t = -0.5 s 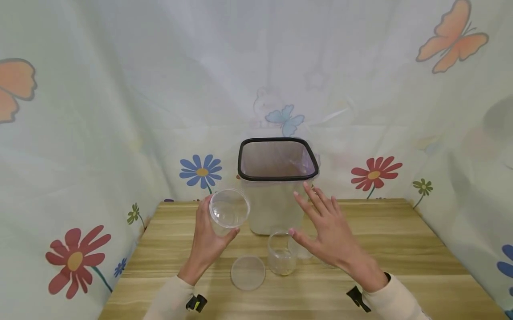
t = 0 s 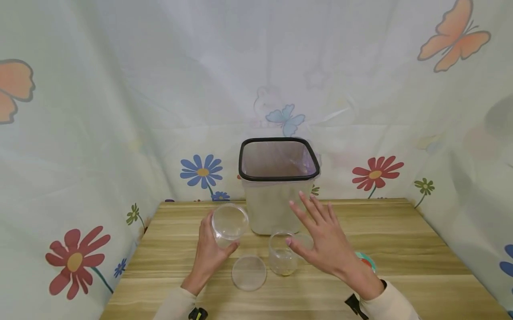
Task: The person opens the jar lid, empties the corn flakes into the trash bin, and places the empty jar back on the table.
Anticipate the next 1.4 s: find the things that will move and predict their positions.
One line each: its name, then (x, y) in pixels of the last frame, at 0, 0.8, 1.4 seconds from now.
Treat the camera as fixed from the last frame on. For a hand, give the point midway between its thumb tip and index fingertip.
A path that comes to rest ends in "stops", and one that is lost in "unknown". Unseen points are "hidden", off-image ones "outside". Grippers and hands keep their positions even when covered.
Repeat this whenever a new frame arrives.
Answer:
clear plastic jar: (229, 226) (230, 237) (232, 240)
left hand: (232, 225) (233, 235) (233, 239)
right hand: (292, 219) (291, 224) (291, 230)

